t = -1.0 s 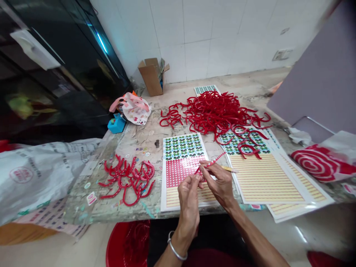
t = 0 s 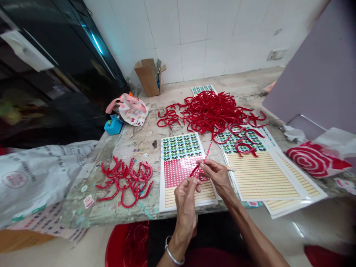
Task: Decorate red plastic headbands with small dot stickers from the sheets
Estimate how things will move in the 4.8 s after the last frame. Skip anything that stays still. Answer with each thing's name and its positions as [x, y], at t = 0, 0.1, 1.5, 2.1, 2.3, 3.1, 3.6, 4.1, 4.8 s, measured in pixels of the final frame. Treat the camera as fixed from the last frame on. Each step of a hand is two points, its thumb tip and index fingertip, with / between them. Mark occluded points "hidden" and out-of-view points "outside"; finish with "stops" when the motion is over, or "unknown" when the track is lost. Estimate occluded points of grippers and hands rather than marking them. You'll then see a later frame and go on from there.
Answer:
red plastic headband: [195, 169] [195, 171] [204, 184] [206, 180] [207, 179] [211, 176] [214, 176] [211, 175] [216, 183]
red dotted sticker strip: [206, 156] [206, 158] hidden [205, 185] [207, 184] [212, 177] [214, 178] [212, 176] [217, 182]
left hand: [197, 179]/[201, 184] [197, 179]/[202, 184] [208, 186]/[211, 194] [211, 185]/[215, 180] [211, 185]/[216, 183] [213, 187]/[219, 187] [214, 194]/[216, 181] [211, 192]/[216, 184] [217, 194]/[222, 190]
right hand: [203, 166]/[201, 163] [203, 165]/[201, 164] [207, 181]/[203, 179] [214, 184]/[208, 178] [217, 188]/[210, 181] [214, 180]/[215, 163] [211, 191]/[216, 164] [212, 185]/[213, 163] [222, 175]/[225, 180]

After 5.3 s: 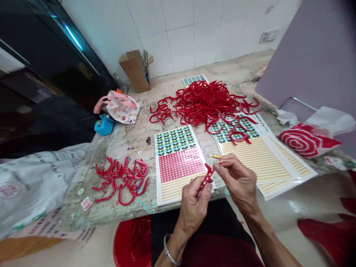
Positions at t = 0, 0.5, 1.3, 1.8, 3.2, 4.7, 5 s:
red plastic headband: [207, 176] [207, 176] [205, 176] [205, 191] [262, 207] hidden hidden
red dotted sticker strip: [209, 176] [209, 169] [206, 175] [206, 191] [264, 208] hidden hidden
left hand: [211, 185]/[215, 180] [207, 188]/[214, 188] [206, 193]/[212, 192] [205, 213]/[213, 207] [267, 233]/[280, 239] [163, 178]/[156, 167] [163, 178]/[159, 168]
right hand: [216, 168]/[219, 171] [210, 171]/[208, 168] [206, 175]/[202, 163] [212, 179]/[201, 175] [261, 192]/[256, 193] [191, 166]/[194, 155] [209, 162]/[208, 155]

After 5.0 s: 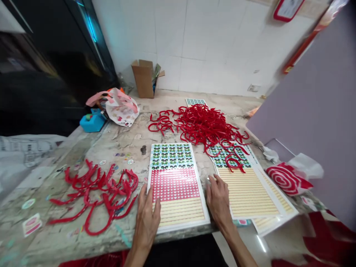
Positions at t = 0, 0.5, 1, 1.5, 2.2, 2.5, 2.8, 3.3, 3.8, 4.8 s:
red plastic headband: hidden [236, 164] [221, 157] [205, 149] [175, 170] [184, 172] [182, 170] [147, 179] stops
yellow craft knife: [210, 179] [229, 172] [220, 169] [209, 167] [199, 186] hidden hidden hidden hidden hidden
left hand: [157, 200]/[154, 186] [193, 193]/[196, 188] [190, 192]/[194, 191] [185, 189]/[188, 189] [184, 184]/[189, 184] [183, 187]/[191, 193] [177, 191]/[179, 192] [143, 201]/[145, 201] [143, 202]/[145, 204] [146, 202]/[147, 203]
right hand: [208, 187]/[208, 179] [227, 177]/[225, 174] unknown

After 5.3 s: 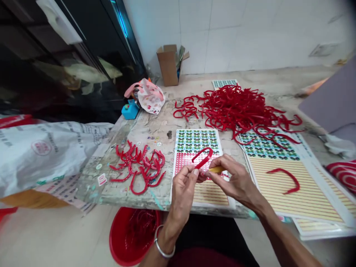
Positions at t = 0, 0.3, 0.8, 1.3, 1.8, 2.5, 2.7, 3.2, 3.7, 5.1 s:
red plastic headband: [207, 150] [213, 140] [234, 134] [232, 144] [217, 156] [217, 160] [217, 161] [216, 161] [214, 161] [212, 165]
yellow craft knife: [216, 170] [239, 163] [244, 164] stops
red dotted sticker strip: [204, 174] [218, 168] [232, 162] [239, 163] [223, 158] [223, 160] [223, 161] [223, 161] [224, 161] [219, 161]
left hand: [198, 170]/[203, 170] [205, 162]/[208, 165] [226, 158]/[226, 157] [224, 165]/[226, 166] [219, 170]/[219, 171] [218, 171]/[220, 174] [218, 172]/[219, 173] [217, 171]/[220, 173] [214, 168]/[216, 175] [210, 173]/[212, 181]
right hand: [208, 174]/[211, 172] [224, 166]/[233, 161] [237, 170]/[231, 167] [242, 163]/[240, 165] [223, 162]/[219, 158] [220, 162]/[219, 164] [220, 162]/[219, 163] [219, 163]/[218, 164] [220, 163]/[217, 163] [219, 160]/[216, 161]

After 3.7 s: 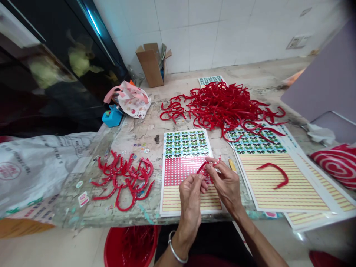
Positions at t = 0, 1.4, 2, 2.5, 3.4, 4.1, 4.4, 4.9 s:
red plastic headband: [202, 166] [201, 170] [200, 173] [198, 177] [199, 177] [202, 183] stops
red dotted sticker strip: [212, 166] [207, 166] [208, 162] [217, 173] [212, 168] [210, 173] [203, 187] [207, 179]
left hand: [203, 175]/[205, 182] [199, 181]/[202, 189] [203, 184]/[209, 186] [205, 187]/[210, 184] [202, 189]/[209, 194] [201, 195]/[206, 206] [205, 193]/[210, 202] [204, 196]/[210, 198]
right hand: [209, 169]/[206, 169] [208, 165]/[206, 165] [204, 175]/[202, 175] [207, 182]/[201, 180] [205, 179]/[201, 178] [205, 177]/[203, 173] [204, 182]/[201, 176] [201, 188]/[196, 179]

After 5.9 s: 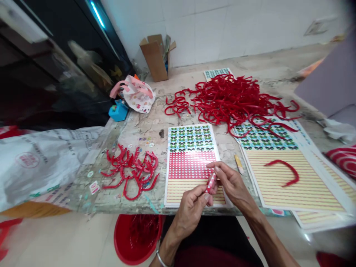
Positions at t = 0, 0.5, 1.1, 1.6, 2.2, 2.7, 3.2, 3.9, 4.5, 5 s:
red plastic headband: [288, 166] [288, 166] [288, 166] [285, 164] [231, 155] [227, 152] [181, 154] [157, 163] [161, 162] [162, 160]
yellow craft knife: [239, 163] [239, 163] [239, 163] [239, 163] [239, 163] [239, 163] [238, 158] [187, 173] [178, 177] [180, 176]
pile of dotted red headbands: [131, 169] [127, 171] [116, 163] stops
left hand: [210, 194]/[218, 196] [160, 176]/[158, 162] [161, 161]/[163, 152] [201, 148]/[215, 144] [211, 170]/[219, 173] [213, 176]/[220, 179] [183, 173]/[182, 174] [165, 182]/[166, 182] [167, 181]/[170, 179] [167, 180]/[169, 178]
right hand: [216, 170]/[208, 168] [214, 180]/[211, 176] [286, 161]/[281, 153] [290, 172]/[290, 173] [226, 158]/[228, 158] [215, 157]/[212, 160] [239, 160]/[240, 159] [187, 172]/[185, 174] [176, 176]/[177, 177] [174, 179]/[177, 179]

